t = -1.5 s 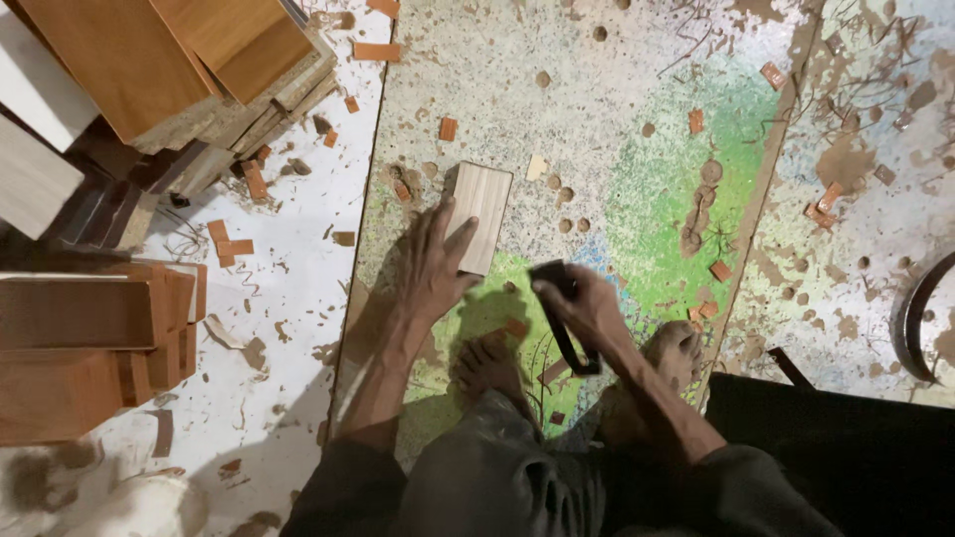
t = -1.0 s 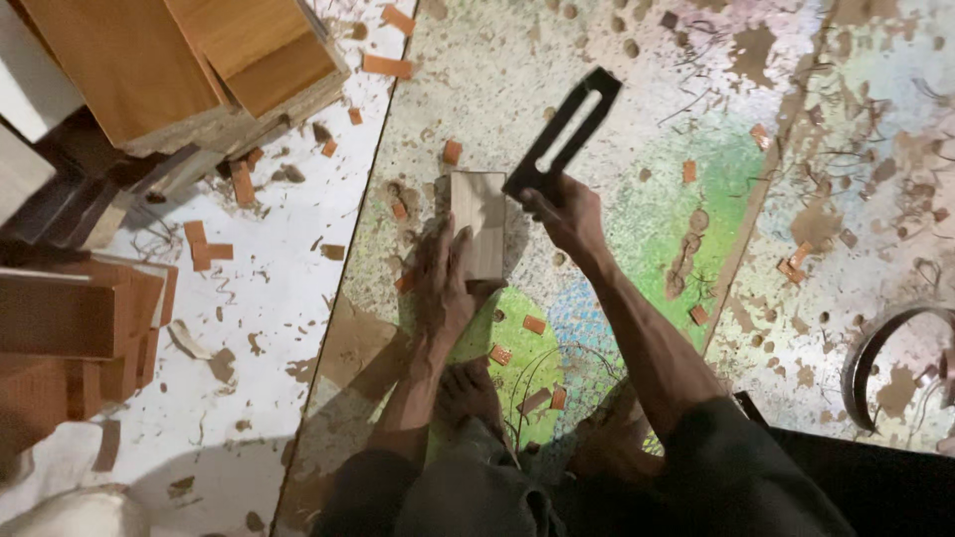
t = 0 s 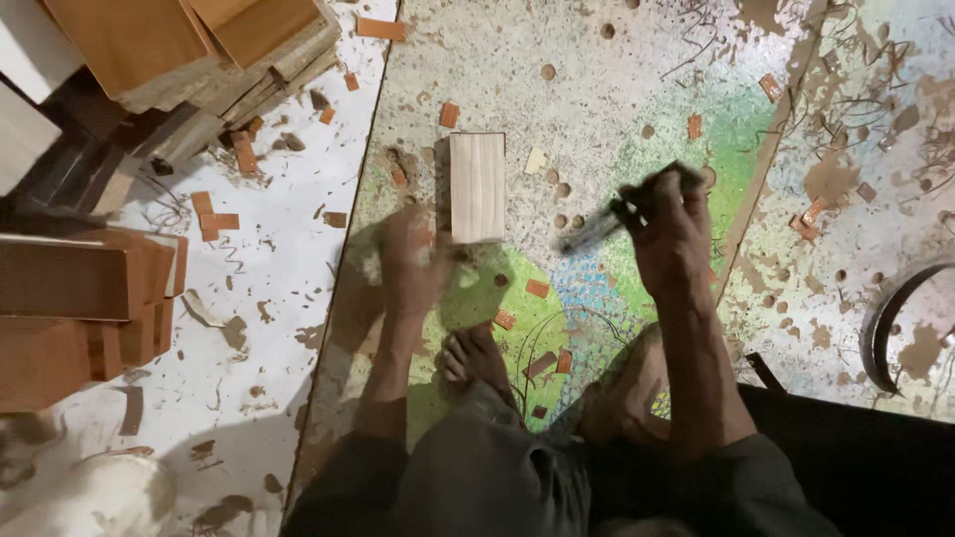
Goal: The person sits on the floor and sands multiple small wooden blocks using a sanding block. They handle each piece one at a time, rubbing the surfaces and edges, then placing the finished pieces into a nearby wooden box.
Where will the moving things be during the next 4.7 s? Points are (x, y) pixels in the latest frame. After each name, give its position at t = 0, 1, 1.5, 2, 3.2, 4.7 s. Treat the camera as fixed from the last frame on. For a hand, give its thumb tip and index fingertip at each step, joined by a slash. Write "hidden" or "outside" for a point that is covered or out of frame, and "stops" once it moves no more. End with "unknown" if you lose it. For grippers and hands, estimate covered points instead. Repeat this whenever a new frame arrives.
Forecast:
small pale wooden block: (477, 188) (489, 287) (476, 276) (472, 289) (443, 239) (454, 241)
dark slotted metal blade: (627, 212) (544, 302) (541, 319) (540, 322) (603, 350) (551, 347)
left hand: (440, 238)/(420, 215) (532, 323)/(512, 240) (512, 303)/(484, 225) (522, 325)/(498, 248) (497, 300)/(501, 252) (511, 321)/(502, 315)
right hand: (674, 181)/(672, 179) (542, 306)/(540, 265) (537, 318)/(539, 282) (524, 312)/(527, 273) (607, 262)/(599, 279) (533, 331)/(526, 312)

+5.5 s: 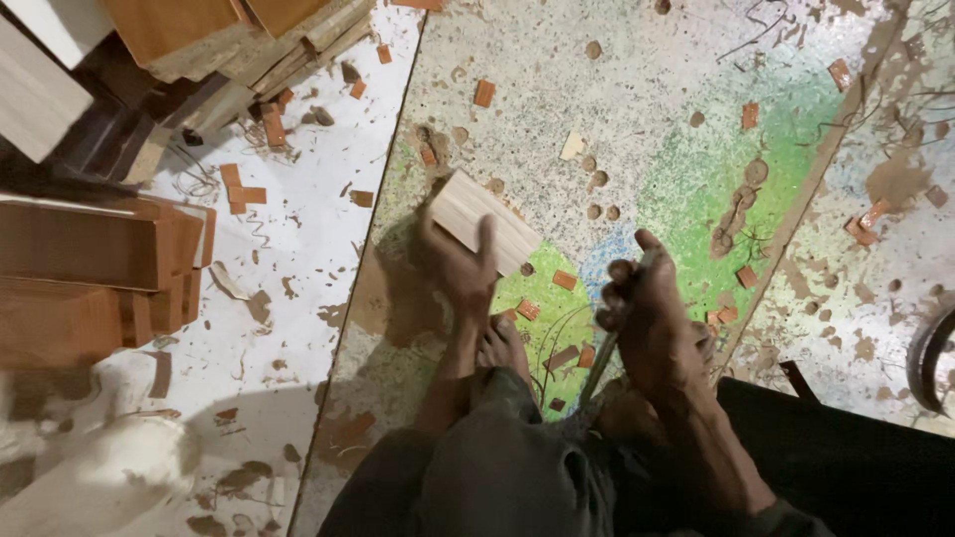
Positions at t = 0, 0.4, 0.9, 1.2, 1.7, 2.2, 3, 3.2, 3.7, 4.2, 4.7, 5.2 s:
small pale wooden block: (483, 222) (501, 205) (505, 234) (511, 227) (515, 229) (509, 231) (488, 230) (488, 244) (494, 238) (492, 239) (525, 237) (522, 249)
dark slotted metal blade: (615, 331) (583, 295) (574, 247) (585, 216) (585, 203) (562, 154) (598, 274) (602, 263) (620, 221) (591, 196) (603, 316) (591, 229)
left hand: (491, 217)/(424, 200) (496, 180)/(482, 152) (500, 182)/(517, 163) (507, 186)/(521, 167) (506, 198)/(511, 181) (462, 175)/(453, 171) (521, 205)/(526, 189) (529, 216)/(533, 197) (534, 240)/(539, 201) (408, 222)/(383, 216) (518, 187)/(524, 172) (515, 205)/(519, 182)
right hand: (656, 254)/(635, 238) (538, 293)/(570, 234) (509, 215)/(535, 197) (514, 198)/(538, 171) (511, 205)/(527, 165) (509, 209)/(507, 188) (544, 251)/(564, 218) (534, 241)/(556, 216) (554, 242)/(564, 199) (527, 230)/(518, 188) (545, 280)/(571, 251) (520, 220)/(534, 186)

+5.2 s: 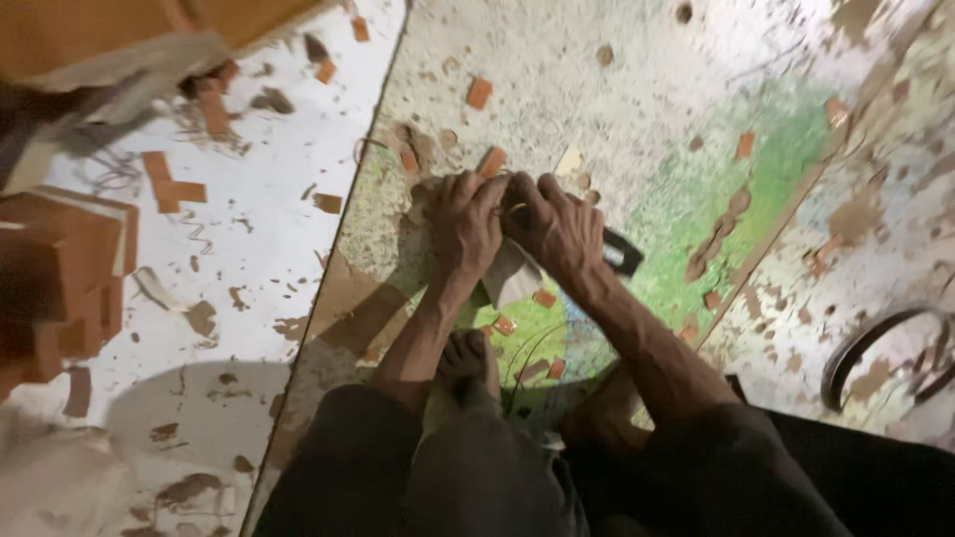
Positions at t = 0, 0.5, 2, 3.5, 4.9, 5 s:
small pale wooden block: (498, 251) (511, 230) (484, 199) (489, 242) (440, 249) (433, 245)
dark slotted metal blade: (573, 239) (530, 297) (564, 96) (590, 330) (551, 276) (547, 247)
left hand: (495, 205)/(502, 181) (526, 173)/(507, 130) (495, 250)/(477, 204) (480, 182)/(483, 168) (461, 214)/(469, 195) (458, 214)/(468, 198)
right hand: (499, 220)/(517, 186) (509, 300)/(534, 254) (526, 156)/(527, 149) (521, 310)/(556, 259) (478, 249)/(505, 225) (476, 224)/(497, 199)

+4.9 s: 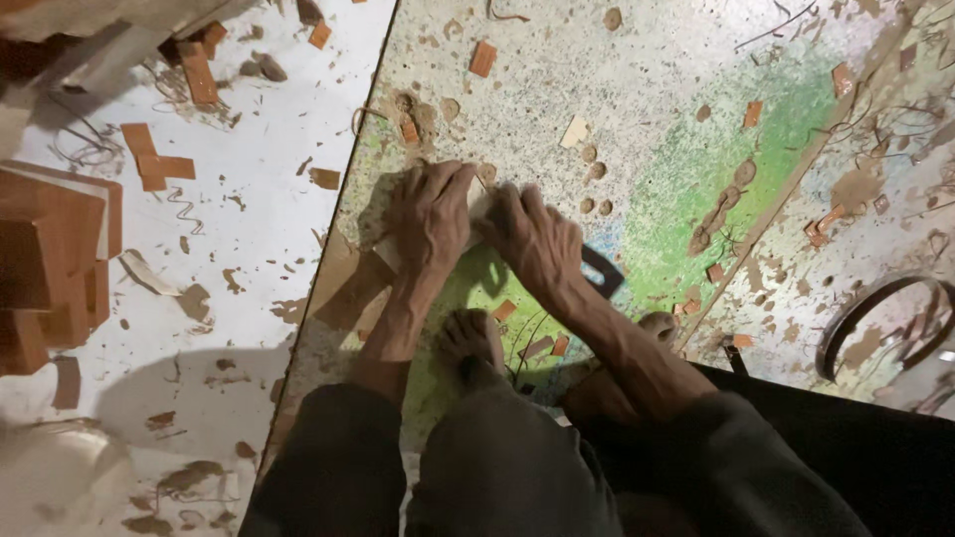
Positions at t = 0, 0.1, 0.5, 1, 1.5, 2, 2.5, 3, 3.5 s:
small pale wooden block: (440, 224) (433, 219) (432, 214) (438, 229) (452, 224) (455, 208) (447, 211) (443, 205) (437, 217)
dark slotted metal blade: (552, 251) (548, 222) (564, 188) (556, 270) (543, 262) (529, 138) (458, 273) (458, 248) (457, 217)
left hand: (460, 188)/(468, 168) (457, 188)/(467, 171) (472, 211)/(475, 195) (398, 203)/(384, 181) (443, 170)/(454, 150) (403, 137)/(397, 110) (482, 305)/(469, 274) (497, 272)/(473, 222) (471, 241)/(443, 203)
right hand: (478, 224)/(505, 199) (475, 199)/(496, 172) (488, 213)/(474, 176) (487, 262)/(499, 217) (479, 231)/(497, 200) (472, 103)/(477, 88) (507, 219)/(491, 208) (487, 242)/(500, 229) (538, 220)/(516, 201)

